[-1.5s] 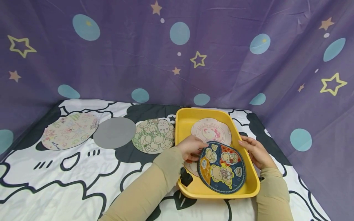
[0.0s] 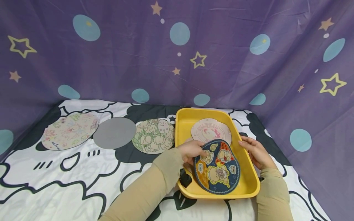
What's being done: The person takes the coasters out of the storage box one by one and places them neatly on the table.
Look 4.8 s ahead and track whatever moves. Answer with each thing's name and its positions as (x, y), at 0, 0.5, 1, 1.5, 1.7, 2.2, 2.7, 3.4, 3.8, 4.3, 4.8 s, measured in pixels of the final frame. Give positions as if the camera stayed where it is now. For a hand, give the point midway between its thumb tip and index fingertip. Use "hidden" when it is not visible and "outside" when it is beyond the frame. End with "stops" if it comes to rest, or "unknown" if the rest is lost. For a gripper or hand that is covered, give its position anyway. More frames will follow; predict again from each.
blue cartoon bear coaster: (217, 167) (219, 165) (221, 157) (219, 150) (217, 147) (207, 143) (196, 137) (180, 140) (170, 142) (156, 148) (145, 154)
left hand: (206, 152) (208, 148) (210, 141) (206, 133) (203, 130) (192, 126) (180, 120) (164, 126) (153, 130) (140, 136) (129, 142)

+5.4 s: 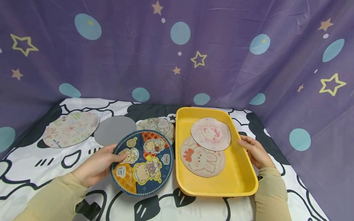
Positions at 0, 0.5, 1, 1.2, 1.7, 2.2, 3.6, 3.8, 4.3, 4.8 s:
blue cartoon bear coaster: (142, 163) (146, 171) (147, 175) (147, 177) (148, 180) (147, 182) stops
left hand: (127, 150) (132, 156) (134, 160) (134, 162) (134, 165) (133, 167) (128, 156) (128, 153) (131, 149) (139, 142)

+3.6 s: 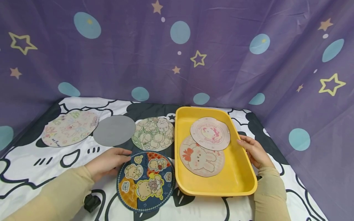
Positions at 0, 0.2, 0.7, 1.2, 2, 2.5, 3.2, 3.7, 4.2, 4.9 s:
left hand: (127, 155) (128, 152) (130, 149) (138, 142) (161, 132) (168, 129) (176, 124) (184, 122) (187, 120) (188, 122)

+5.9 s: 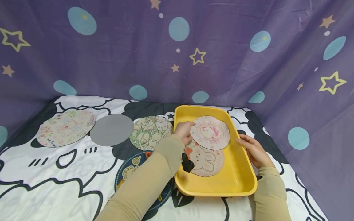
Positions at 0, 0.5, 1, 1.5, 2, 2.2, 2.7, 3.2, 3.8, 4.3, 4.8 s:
pink unicorn coaster: (210, 133) (210, 133) (210, 133) (210, 133) (209, 133) (209, 134) (209, 135) (208, 135) (205, 134) (202, 133) (202, 133)
left hand: (187, 123) (185, 123) (185, 124) (188, 126) (189, 128) (192, 130) (192, 133) (192, 136) (192, 134) (188, 131) (189, 129)

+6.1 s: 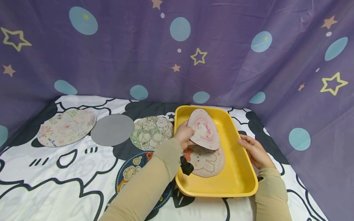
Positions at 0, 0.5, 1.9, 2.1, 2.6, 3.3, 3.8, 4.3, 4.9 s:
pink unicorn coaster: (203, 130) (205, 128) (204, 125) (203, 126) (198, 126) (186, 131) (178, 130) (171, 133) (160, 136)
left hand: (191, 126) (190, 123) (186, 121) (185, 121) (179, 122) (168, 128) (160, 127) (154, 129) (142, 132)

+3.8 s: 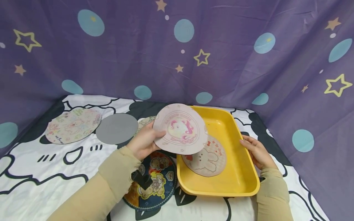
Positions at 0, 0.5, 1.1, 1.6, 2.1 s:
pink unicorn coaster: (180, 130) (173, 132) (163, 135) (152, 139) (142, 140)
left hand: (163, 126) (157, 128) (145, 130) (133, 134) (123, 137)

